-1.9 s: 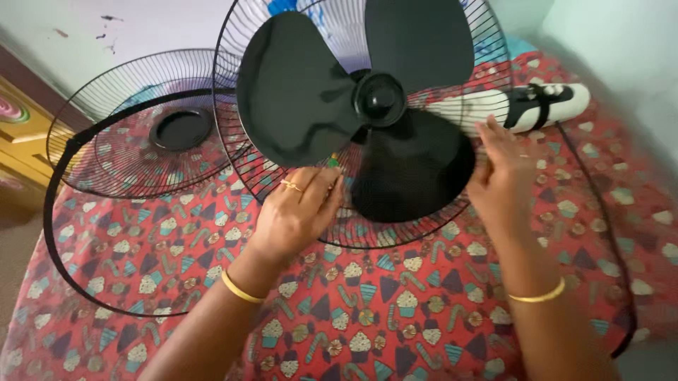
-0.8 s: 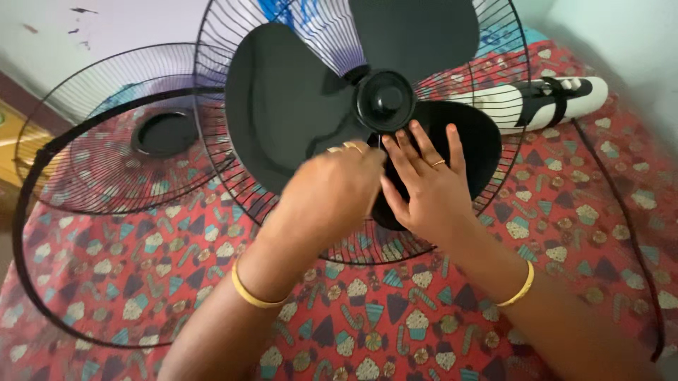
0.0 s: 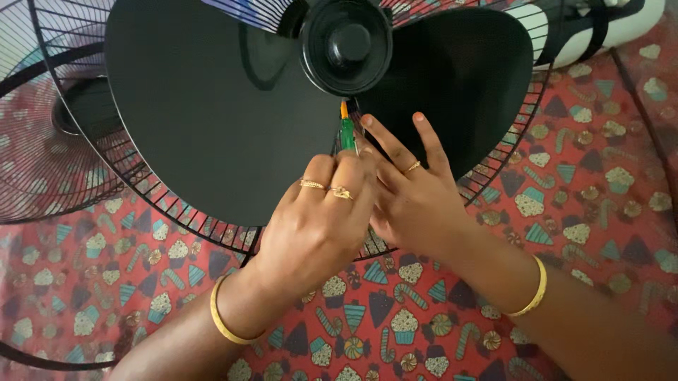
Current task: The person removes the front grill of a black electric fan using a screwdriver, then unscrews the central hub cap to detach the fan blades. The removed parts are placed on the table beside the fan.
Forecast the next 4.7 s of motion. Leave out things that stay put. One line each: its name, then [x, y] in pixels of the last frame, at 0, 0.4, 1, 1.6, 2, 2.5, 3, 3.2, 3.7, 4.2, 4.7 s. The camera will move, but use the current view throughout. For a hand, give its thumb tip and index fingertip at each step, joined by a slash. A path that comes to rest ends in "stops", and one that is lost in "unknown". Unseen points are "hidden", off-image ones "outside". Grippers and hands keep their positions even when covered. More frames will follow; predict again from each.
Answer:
green and orange screwdriver: [346, 129] [352, 141] [318, 143] [325, 125] [326, 120] [330, 118] [327, 183] [220, 208] [272, 133] [305, 114] [303, 109]
black three-blade fan propeller: [346, 44] [349, 53] [361, 46] [370, 56] [361, 59] [363, 57] [355, 63] [350, 62] [357, 53] [358, 60] [366, 60]
left hand: [348, 198]/[358, 165] [354, 193]/[367, 155] [322, 189]/[316, 174] [327, 152]/[313, 140] [339, 149]/[322, 125] [351, 154]/[329, 128] [304, 234]/[312, 211] [222, 283]/[211, 248] [267, 157]/[253, 149] [312, 126]/[291, 112] [300, 123]/[284, 95]
right hand: [363, 190]/[358, 161] [361, 189]/[362, 160] [464, 109]/[445, 104] [553, 78]/[524, 74] [457, 110]/[464, 107] [449, 104]/[466, 99] [422, 143]/[463, 78] [353, 231]/[346, 148] [445, 138]/[427, 69] [446, 127]/[420, 72] [454, 126]/[425, 71]

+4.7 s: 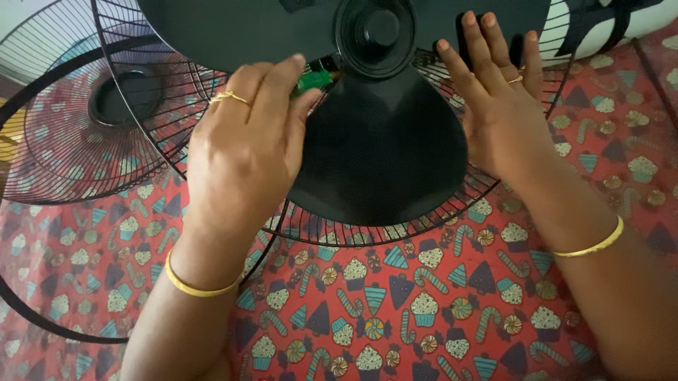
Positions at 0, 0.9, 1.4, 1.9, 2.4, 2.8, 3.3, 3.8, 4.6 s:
green and orange screwdriver: [316, 80] [146, 62] [288, 94] [307, 78] [325, 75] [327, 84] [273, 79] [268, 87] [315, 92]
left hand: [313, 95]/[297, 66] [177, 142]/[156, 128] [285, 114]/[269, 99] [291, 108]/[300, 86] [329, 112]/[317, 87] [327, 97]/[321, 66] [204, 130]/[218, 98] [269, 118]/[257, 107] [332, 130]/[320, 100]
right hand: [467, 104]/[437, 46] [417, 156]/[458, 167] [468, 121]/[469, 114] [461, 109]/[471, 110] [464, 106]/[469, 104] [480, 101]/[481, 104] [379, 210]/[375, 173] [473, 125]/[487, 110] [473, 116]/[467, 87]

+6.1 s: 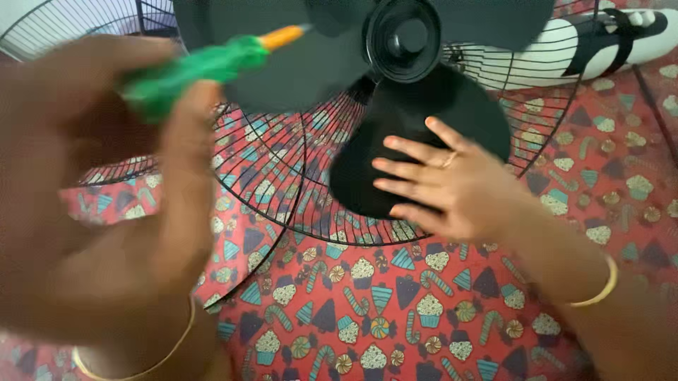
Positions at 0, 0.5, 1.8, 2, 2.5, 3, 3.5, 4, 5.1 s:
green and orange screwdriver: [212, 64] [324, 102] [346, 92] [286, 76] [320, 102] [339, 100] [338, 88] [347, 91] [188, 85]
left hand: [248, 138]/[229, 130] [325, 114]/[310, 104] [319, 114]/[345, 91] [220, 106]/[224, 90] [317, 118]/[310, 103] [352, 110]/[325, 99] [334, 121]/[346, 88] [340, 124]/[350, 100] [156, 129]/[133, 97]
right hand: [394, 213]/[381, 185] [486, 109]/[499, 113] [405, 197]/[393, 137] [392, 218]/[372, 172] [483, 113]/[487, 64] [478, 111]/[483, 56] [483, 111]/[487, 60] [486, 106]/[486, 63] [461, 134]/[489, 146]

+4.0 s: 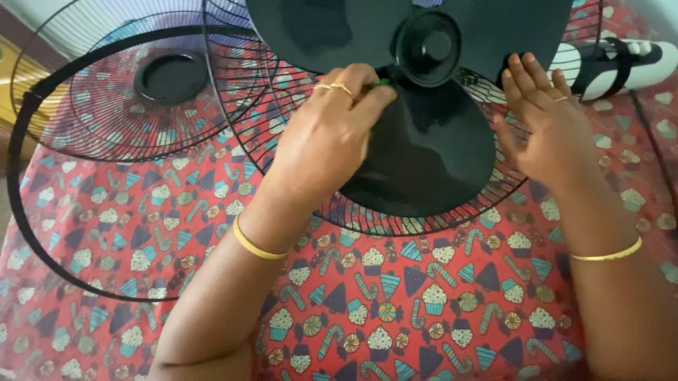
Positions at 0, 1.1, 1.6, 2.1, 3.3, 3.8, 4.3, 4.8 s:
green and orange screwdriver: [383, 83] [285, 46] [345, 85] [366, 82] [380, 79] [285, 31] outside outside
black three-blade fan propeller: [428, 49] [431, 46] [449, 48] [438, 67] [436, 58] [442, 49] [406, 34] [398, 35]
left hand: [373, 112]/[386, 90] [247, 81]/[246, 48] [324, 110]/[313, 114] [342, 112]/[343, 106] [370, 103]/[382, 85] [372, 104]/[376, 87] outside [236, 22]/outside
right hand: [499, 116]/[503, 77] [475, 137]/[499, 151] [543, 137]/[534, 73] [543, 137]/[530, 96] [508, 129]/[517, 111] [529, 129]/[522, 109] [438, 97]/[449, 53] [324, 184]/[337, 111]

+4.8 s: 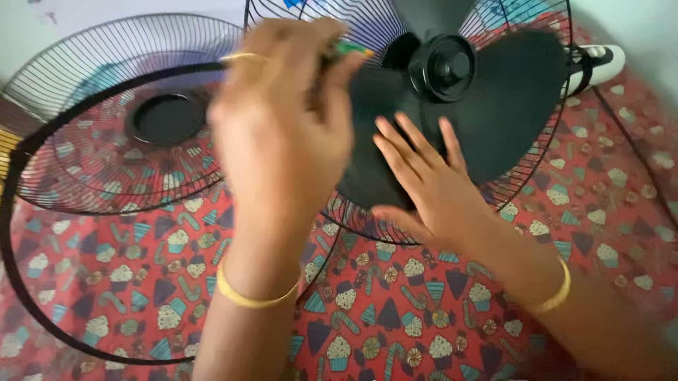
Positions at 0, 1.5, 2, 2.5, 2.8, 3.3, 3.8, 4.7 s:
green and orange screwdriver: [347, 49] [418, 114] [424, 106] [427, 106] [432, 124] [438, 164] [420, 115] [438, 124]
black three-blade fan propeller: [445, 68] [429, 71] [430, 69] [427, 62] [441, 66] [428, 69] stops
left hand: [341, 70]/[334, 50] [420, 121]/[408, 112] [410, 129]/[419, 116] [402, 127]/[406, 118] [417, 132]/[414, 126] [424, 184]/[404, 197] [408, 131]/[404, 131] [432, 148]/[432, 142]
right hand: [378, 211]/[384, 140] [440, 212]/[440, 162] [437, 213]/[435, 167] [542, 150]/[583, 122] [472, 184]/[507, 123] [411, 228]/[419, 177] [413, 220]/[405, 187] [455, 214]/[432, 186]

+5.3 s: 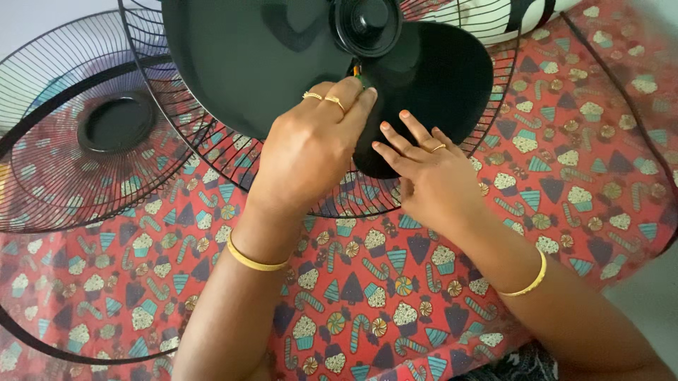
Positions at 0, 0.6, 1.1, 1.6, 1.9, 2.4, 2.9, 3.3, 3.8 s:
green and orange screwdriver: [359, 78] [271, 75] [292, 62] [316, 55] [311, 62] [296, 68] [23, 141] outside outside
black three-blade fan propeller: [367, 22] [379, 10] [377, 16] [383, 16] [384, 16] [381, 16] [355, 44] stops
black plastic grill rim ring: [125, 207] [125, 207] [125, 207] [125, 207] [125, 207] [125, 207] [125, 207] [144, 220] [124, 218]
left hand: [353, 122]/[368, 85] [257, 89]/[251, 80] [288, 83]/[280, 72] [312, 74]/[311, 62] [304, 80]/[314, 78] [272, 75]/[270, 35] outside/[15, 146] outside outside
right hand: [405, 173]/[378, 147] [446, 117]/[462, 74] [422, 160]/[424, 137] [430, 138]/[431, 79] [420, 135]/[433, 66] [433, 123]/[425, 75] [505, 85]/[491, 89] [476, 125]/[472, 130] [459, 158]/[446, 159]

